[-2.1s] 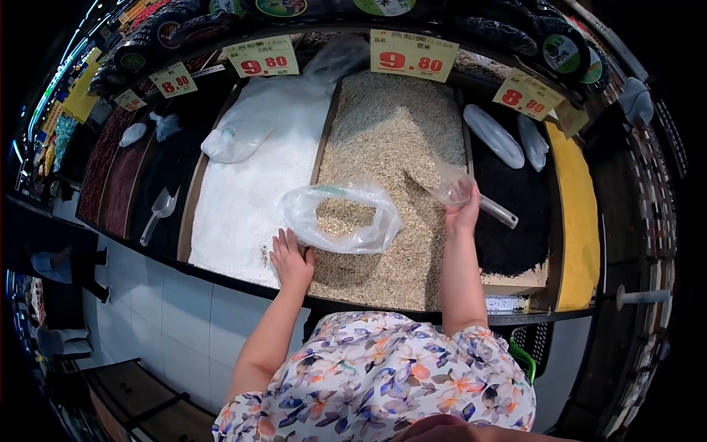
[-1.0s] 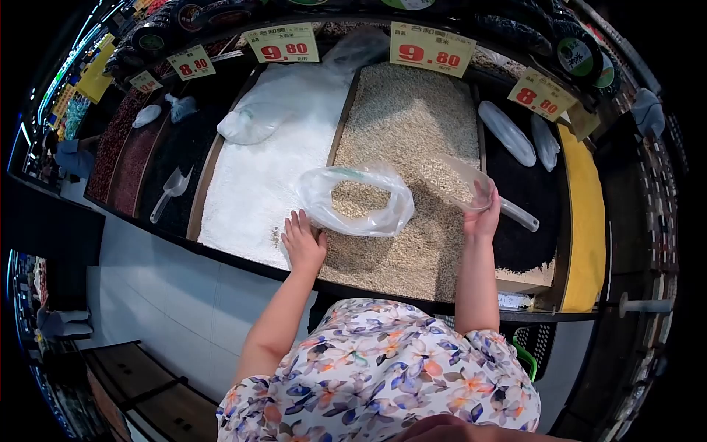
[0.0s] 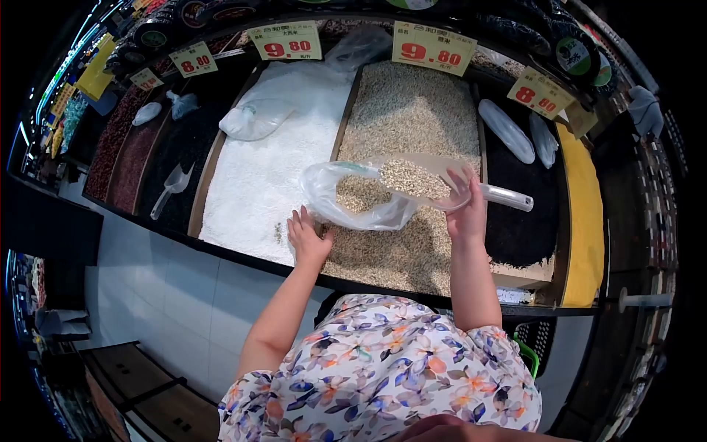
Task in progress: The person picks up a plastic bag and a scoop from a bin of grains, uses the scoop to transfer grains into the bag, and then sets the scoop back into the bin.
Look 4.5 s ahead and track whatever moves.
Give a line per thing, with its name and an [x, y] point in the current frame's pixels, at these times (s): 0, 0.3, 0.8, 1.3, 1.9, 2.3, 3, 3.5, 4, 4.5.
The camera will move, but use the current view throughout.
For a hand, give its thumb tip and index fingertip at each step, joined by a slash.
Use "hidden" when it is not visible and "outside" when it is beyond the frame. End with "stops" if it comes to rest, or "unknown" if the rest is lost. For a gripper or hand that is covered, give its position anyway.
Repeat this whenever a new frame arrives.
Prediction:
clear plastic scoop: [442, 183] [438, 185] [434, 188] [426, 192] [443, 178] [471, 179] stops
left hand: [331, 232]/[301, 208] [332, 235]/[306, 206] [331, 234]/[305, 205] [330, 234]/[305, 205] [329, 232]/[303, 205] [332, 233]/[308, 206] [326, 233]/[311, 206] [337, 232]/[326, 202] [342, 232]/[332, 201] [345, 233]/[336, 202]
right hand: [475, 179]/[463, 165] [470, 180]/[459, 166] [465, 183]/[455, 167] [446, 184]/[444, 166] [438, 187]/[444, 156] [461, 175]/[471, 166] [459, 174]/[466, 171] [455, 258]/[471, 240] [459, 274]/[472, 260] [463, 274]/[474, 262]

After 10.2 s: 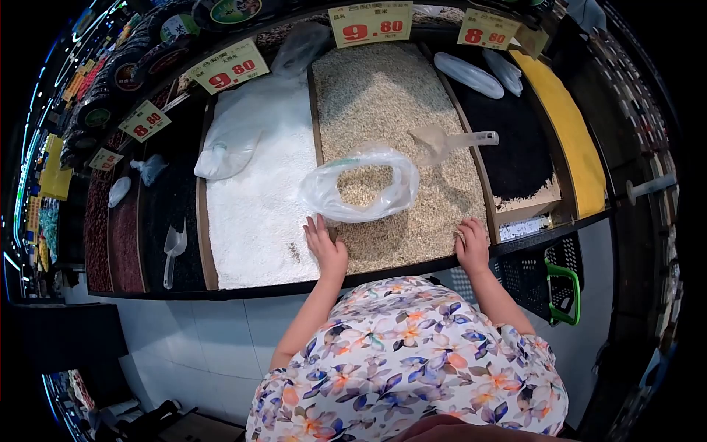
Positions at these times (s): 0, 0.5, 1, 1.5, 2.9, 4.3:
clear plastic scoop: [441, 144] [441, 144] [441, 144] [445, 139] [460, 158] [443, 177]
right hand: [461, 239]/[461, 228] [465, 231]/[470, 218] [454, 159]/[470, 148] [445, 135]/[451, 123] [469, 153]/[471, 149] [479, 174]/[469, 162]

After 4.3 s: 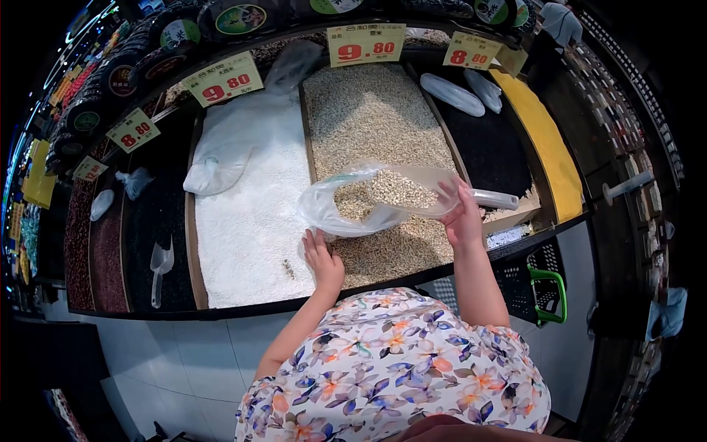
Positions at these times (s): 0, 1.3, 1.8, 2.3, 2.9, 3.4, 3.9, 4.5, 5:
clear plastic scoop: [429, 191] [470, 185] [456, 185] [456, 183] [469, 189] [422, 200] [416, 202] [482, 187] [458, 176]
right hand: [463, 187]/[453, 177] [489, 189]/[493, 178] [466, 182]/[472, 176] [472, 182]/[471, 176] [490, 193]/[485, 180] [441, 197]/[443, 180] [413, 215]/[423, 186] [494, 187]/[500, 177] [465, 172]/[472, 164]

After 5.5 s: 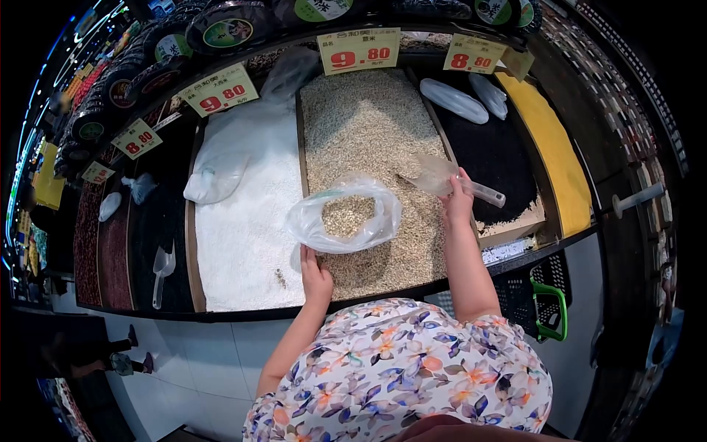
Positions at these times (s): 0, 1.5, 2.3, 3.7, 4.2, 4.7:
clear plastic scoop: [444, 179] [372, 240] [469, 234] [456, 230] stops
left hand: [321, 266]/[309, 245] [321, 267]/[310, 245] [324, 268]/[311, 244] [325, 267]/[310, 245] [327, 267]/[312, 244] [334, 256]/[304, 229]
right hand: [451, 177]/[457, 168] [379, 234]/[390, 202] [466, 231]/[480, 218] [365, 273]/[356, 247] [365, 246]/[361, 238] [371, 243]/[370, 234]

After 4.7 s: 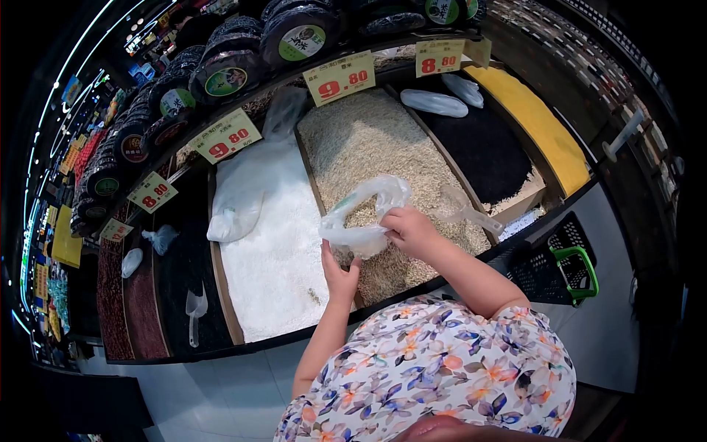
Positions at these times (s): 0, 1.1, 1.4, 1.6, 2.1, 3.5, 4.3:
clear plastic bag of grains: [365, 217] [368, 219] [366, 217] [363, 213] [364, 198] [372, 171] [371, 174]
left hand: [358, 260]/[326, 240] [351, 236]/[347, 233] [349, 232]/[343, 225] [343, 241]/[326, 228] [333, 236]/[327, 228] [347, 153]/[343, 146] [370, 190]/[365, 198]
right hand: [387, 234]/[385, 226] [366, 260]/[358, 239] [368, 247]/[363, 240] [369, 232]/[363, 227] [366, 184]/[364, 186] [391, 143]/[389, 147] [392, 145]/[391, 150]

